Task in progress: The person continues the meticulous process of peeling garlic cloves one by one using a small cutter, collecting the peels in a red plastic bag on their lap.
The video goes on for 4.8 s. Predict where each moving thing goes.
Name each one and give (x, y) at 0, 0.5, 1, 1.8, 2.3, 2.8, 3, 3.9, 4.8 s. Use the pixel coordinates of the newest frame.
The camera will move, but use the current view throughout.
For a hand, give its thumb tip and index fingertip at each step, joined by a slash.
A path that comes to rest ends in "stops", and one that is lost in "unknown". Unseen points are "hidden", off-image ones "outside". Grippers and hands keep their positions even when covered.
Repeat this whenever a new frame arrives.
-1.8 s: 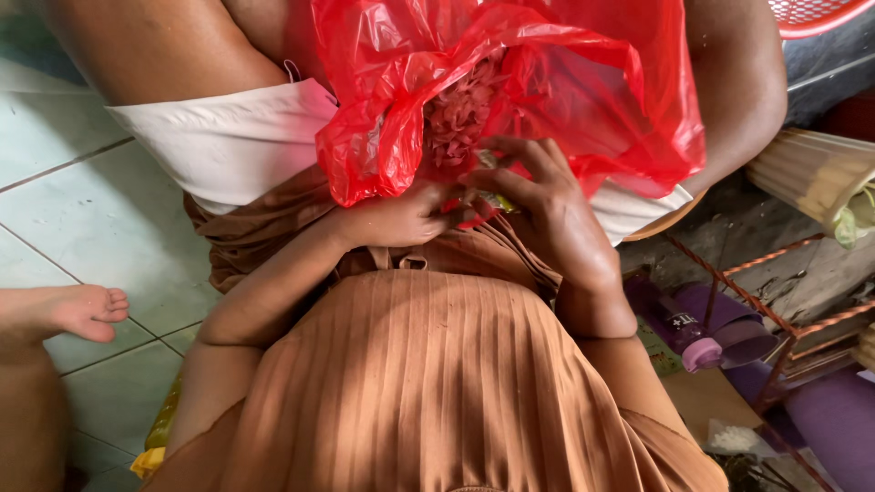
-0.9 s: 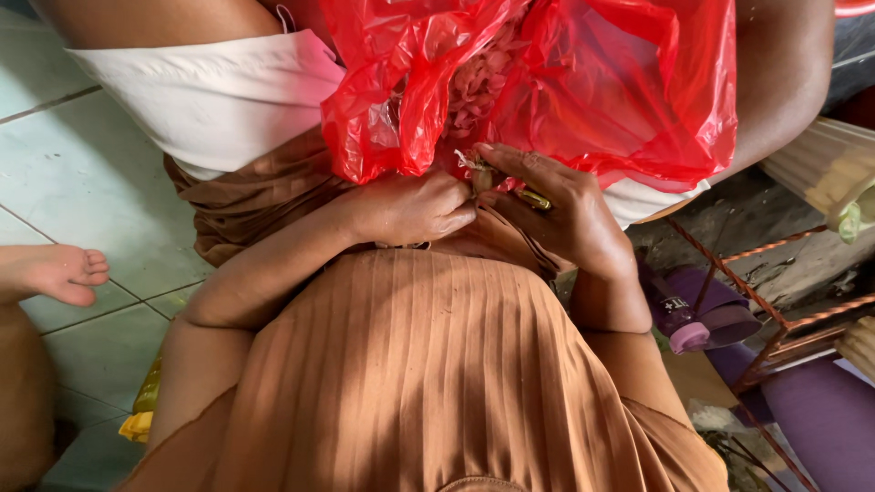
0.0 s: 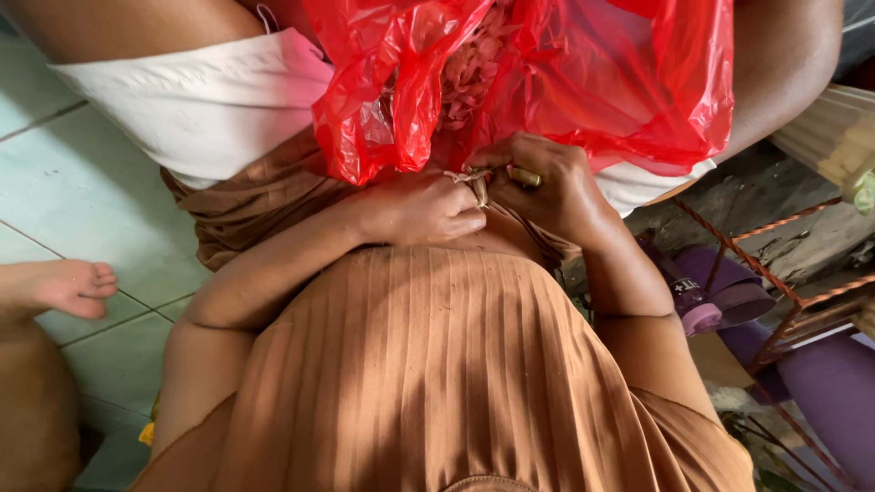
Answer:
small yellow cutter: (524, 176) (600, 176) (541, 207) (511, 228) (525, 232) (518, 229) (548, 225) (709, 204) (688, 218)
garlic bulb piece with dry stem: (476, 184) (477, 182) (476, 188) (483, 208) (484, 223) (484, 226) (495, 229) hidden hidden
left hand: (488, 227)/(459, 229) (488, 225)/(453, 242) (475, 231)/(447, 251) (500, 245)/(459, 250) (499, 259)/(451, 261) (508, 268)/(459, 263) (507, 263)/(463, 269) (525, 258)/(534, 279) (494, 216)/(508, 238)
right hand: (488, 183)/(477, 169) (543, 162)/(539, 138) (497, 210)/(495, 169) (494, 251)/(490, 187) (512, 257)/(490, 205) (502, 248)/(487, 214) (519, 243)/(507, 216) (714, 165)/(726, 191) (695, 178)/(700, 180)

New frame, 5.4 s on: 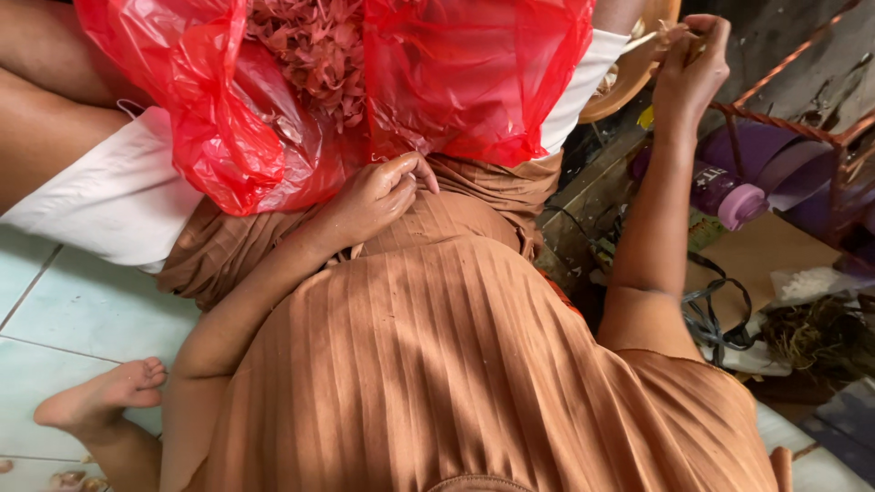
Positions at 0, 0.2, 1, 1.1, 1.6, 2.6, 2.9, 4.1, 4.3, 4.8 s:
small yellow cutter: (670, 79) (667, 81) hidden hidden hidden hidden (654, 104) (387, 178) (384, 180) (393, 188)
garlic clove: hidden hidden hidden hidden hidden (409, 152) (407, 146) (376, 172) (379, 176) (385, 185)
left hand: (408, 189)/(433, 201) (409, 190)/(432, 200) (419, 180)/(443, 158) (428, 183)/(441, 175) (428, 190)/(440, 196) (425, 170)/(435, 183) (422, 163)/(431, 177) (376, 191)/(382, 197) (379, 191)/(386, 189) (377, 204)/(394, 188)
right hand: (691, 25)/(690, 23) (694, 14)/(694, 17) (426, 188)/(421, 179) (424, 195)/(418, 189) (424, 216)/(404, 211) (626, 53)/(629, 34) (644, 56)/(663, 32) (380, 203)/(370, 166) (376, 210)/(367, 170) (385, 207)/(383, 185)

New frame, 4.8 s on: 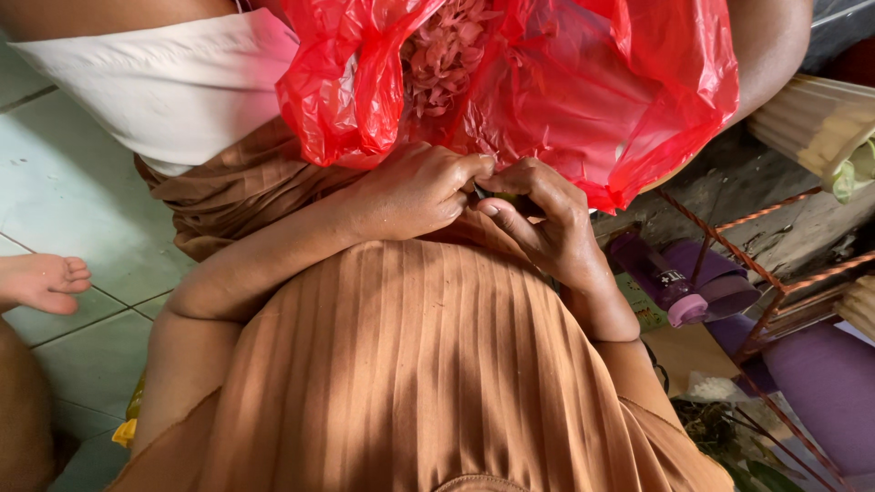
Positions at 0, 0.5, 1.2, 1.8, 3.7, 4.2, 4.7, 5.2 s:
small yellow cutter: (495, 197) (497, 201) (504, 211) (509, 222) hidden (863, 370) hidden hidden
garlic clove: (474, 187) (478, 195) (486, 199) (491, 208) hidden hidden hidden hidden
left hand: (460, 201)/(481, 194) (462, 209)/(478, 202) (478, 218)/(478, 213) (479, 222)/(476, 217) (449, 203)/(445, 213) (447, 202)/(446, 215) (438, 201)/(438, 204) (437, 193)/(442, 196)
right hand: (480, 211)/(485, 190) (485, 224)/(492, 190) (497, 231)/(502, 194) (493, 239)/(497, 208) unknown

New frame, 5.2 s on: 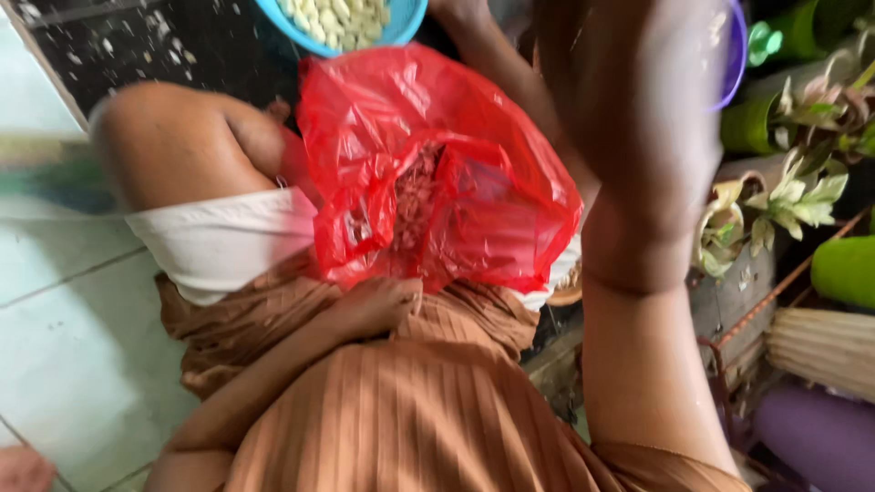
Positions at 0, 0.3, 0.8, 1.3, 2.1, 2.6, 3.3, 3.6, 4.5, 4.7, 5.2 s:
small yellow cutter: hidden hidden (444, 285) (445, 271) (476, 271) (448, 285) (446, 291) (447, 299) (462, 287) (468, 295) (473, 286)
garlic clove: hidden hidden hidden hidden hidden (427, 286) (432, 290) (435, 299) (439, 268) (435, 275) (432, 281)
left hand: (411, 308)/(416, 313) (410, 306)/(414, 312) (413, 305)/(426, 304) (418, 289)/(429, 282) (416, 299)/(433, 285) (433, 301)/(440, 287) (435, 301)/(444, 290) (434, 302)/(445, 293) (441, 296)/(444, 268) (440, 296)/(451, 274) (440, 299)/(438, 312)
right hand: (453, 210)/(435, 192) (433, 290)/(421, 278) (420, 304)/(418, 291) (416, 286)/(418, 277) (506, 270)/(461, 245) (448, 298)/(430, 272) (447, 305)/(444, 286) (453, 309)/(441, 294) (444, 275)/(445, 274) (440, 283)/(441, 284) (435, 292)/(432, 267)

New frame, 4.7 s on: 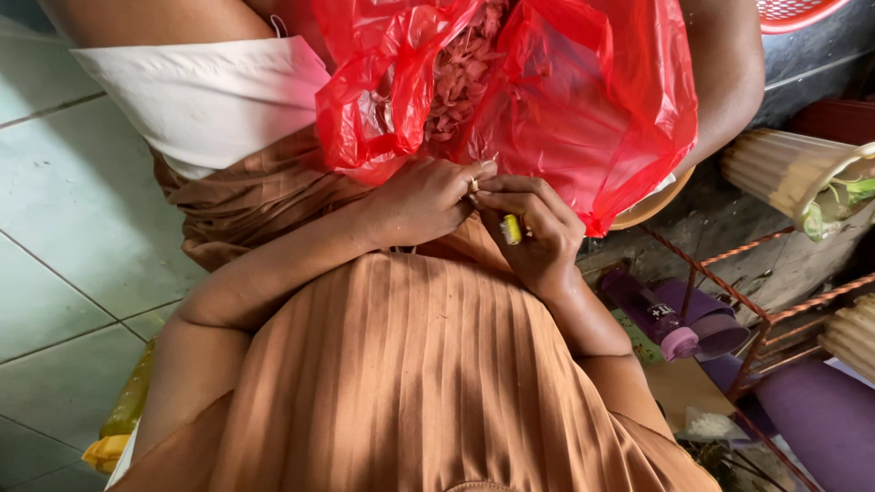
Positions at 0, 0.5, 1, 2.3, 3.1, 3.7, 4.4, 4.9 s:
small yellow cutter: (510, 228) (519, 221) (514, 223) (525, 202) (506, 249) (524, 209) (523, 204) (512, 215)
garlic clove: (473, 187) (468, 195) (463, 202) (465, 200) (464, 216) (467, 208) (468, 200) (466, 193)
left hand: (475, 212)/(495, 185) (474, 217)/(468, 230) (460, 216)/(462, 220) (470, 212)/(469, 217) (463, 220)/(467, 219) (462, 215)/(466, 219) (457, 206)/(471, 210) (464, 202)/(475, 202)
right hand: (478, 204)/(479, 208) (469, 218)/(471, 185) (478, 216)/(470, 216) (498, 211)/(478, 192) (496, 215)/(472, 213) (471, 203)/(484, 203) (489, 196)/(498, 188) (458, 206)/(471, 189)

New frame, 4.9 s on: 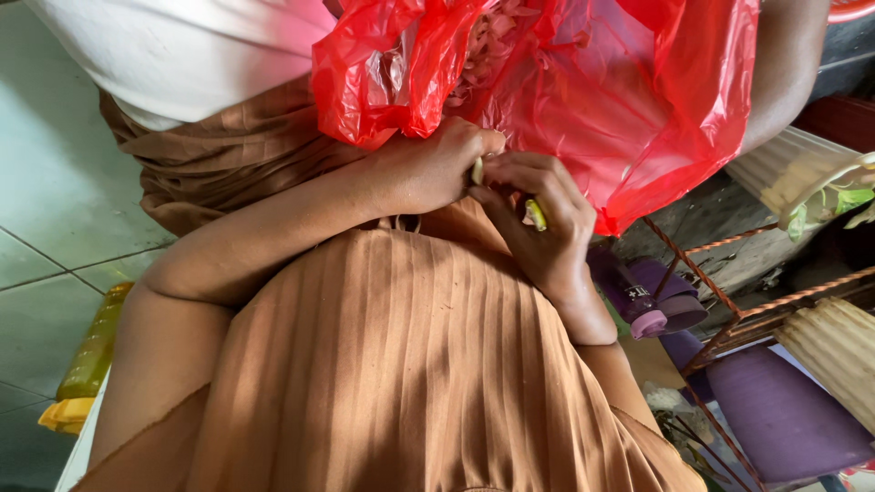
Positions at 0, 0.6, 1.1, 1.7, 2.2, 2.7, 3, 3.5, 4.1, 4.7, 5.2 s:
small yellow cutter: (535, 215) (549, 182) (526, 203) (567, 203) (575, 168) (521, 174) (520, 197) outside (737, 234) outside hidden
garlic clove: (477, 171) (474, 163) (470, 138) (472, 125) (466, 132) hidden hidden hidden hidden hidden hidden
left hand: (473, 181)/(485, 182) (483, 184)/(485, 180) (486, 165)/(499, 172) (484, 153)/(515, 144) (486, 152)/(510, 153) (471, 156)/(503, 149) (469, 158)/(498, 150) (465, 166)/(496, 163) (449, 165)/(479, 153) (441, 167)/(462, 166) (438, 160)/(464, 165)
right hand: (474, 196)/(492, 179) (487, 181)/(498, 163) (487, 199)/(494, 191) (517, 206)/(522, 189) (544, 163)/(551, 127) (478, 182)/(485, 155) (495, 204)/(492, 186) unknown

